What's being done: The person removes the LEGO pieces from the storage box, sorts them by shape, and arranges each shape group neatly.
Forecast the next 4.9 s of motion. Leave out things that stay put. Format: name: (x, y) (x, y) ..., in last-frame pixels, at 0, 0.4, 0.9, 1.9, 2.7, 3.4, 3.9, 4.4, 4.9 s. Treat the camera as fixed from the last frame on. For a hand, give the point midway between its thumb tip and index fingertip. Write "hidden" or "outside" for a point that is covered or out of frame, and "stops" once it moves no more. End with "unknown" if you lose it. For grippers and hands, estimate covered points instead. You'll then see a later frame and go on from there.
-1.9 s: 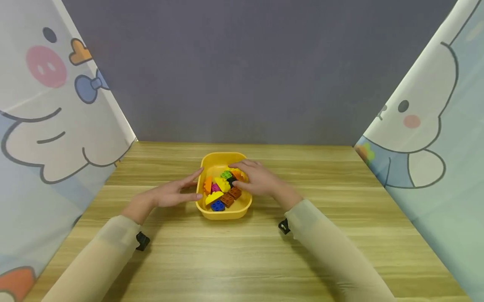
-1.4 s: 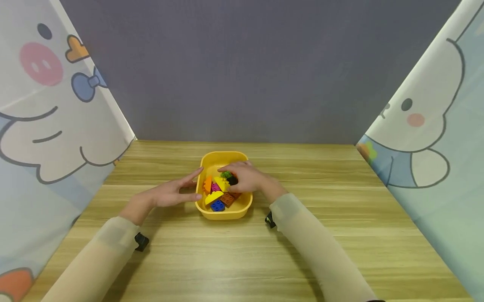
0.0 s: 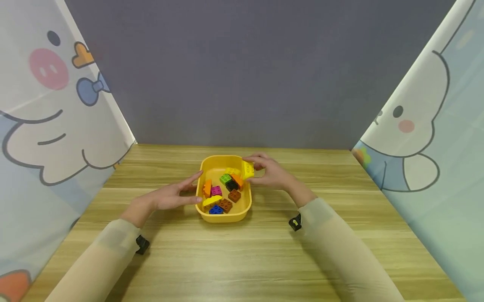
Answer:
yellow curved LEGO brick: (247, 170) (272, 171) (274, 176) (264, 178) stops
right hand: (244, 171) (270, 171) (273, 177) (263, 179) (263, 173) (218, 185) (209, 200) (211, 199) (205, 208)

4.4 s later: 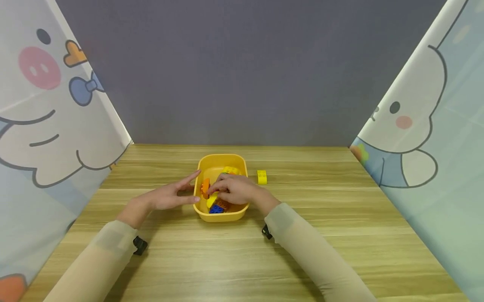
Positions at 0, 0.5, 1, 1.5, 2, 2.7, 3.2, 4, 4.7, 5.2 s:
yellow curved LEGO brick: (212, 200) (211, 202) (217, 199) (215, 198) (218, 187) (268, 166) (277, 176) stops
right hand: (208, 198) (203, 208) (207, 209) (209, 207) (217, 191) (267, 169) (278, 176) (275, 177) (274, 177) (255, 168)

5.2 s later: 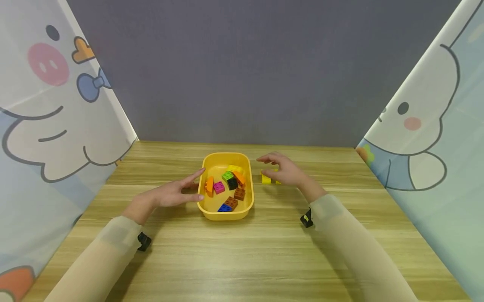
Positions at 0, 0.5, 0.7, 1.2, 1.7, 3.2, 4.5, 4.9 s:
orange curved LEGO brick: (209, 186) (209, 186) (209, 186) (209, 188) (215, 188) (253, 166) (294, 173) (295, 174)
right hand: (259, 167) (221, 178) (210, 183) (206, 190) (210, 194) (251, 168) (295, 174) (295, 176)

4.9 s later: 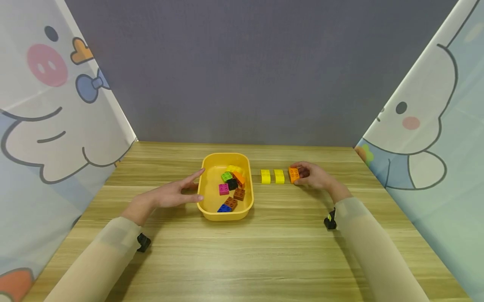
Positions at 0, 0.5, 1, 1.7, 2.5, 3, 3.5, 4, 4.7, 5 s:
orange curved LEGO brick: (240, 178) (240, 178) (240, 178) (240, 178) (239, 178) (233, 183) (233, 184) (228, 179) (238, 166) (250, 165)
right hand: (294, 176) (295, 177) (295, 177) (262, 166) (236, 176) (230, 184) (230, 188) (228, 182) (234, 166) (246, 165)

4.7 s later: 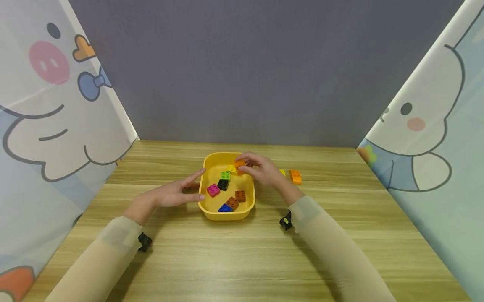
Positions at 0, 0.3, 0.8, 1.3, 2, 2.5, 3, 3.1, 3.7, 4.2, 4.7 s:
orange curved LEGO brick: (240, 166) (252, 165) (286, 162) (313, 172) (312, 176) stops
right hand: (235, 166) (248, 165) (285, 163) (314, 173) (313, 176) (313, 178) (313, 178) (313, 177) (295, 163) (252, 161) (230, 163)

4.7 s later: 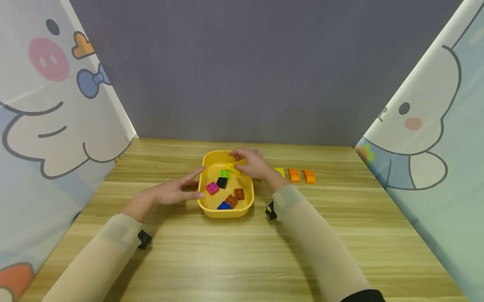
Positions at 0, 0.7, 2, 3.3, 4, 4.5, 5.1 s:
yellow curved LEGO brick: (234, 168) (234, 166) (232, 175) (238, 156) (290, 157) (320, 161) (328, 175)
right hand: (230, 161) (230, 166) (227, 176) (233, 156) (288, 158) (321, 162) (328, 175)

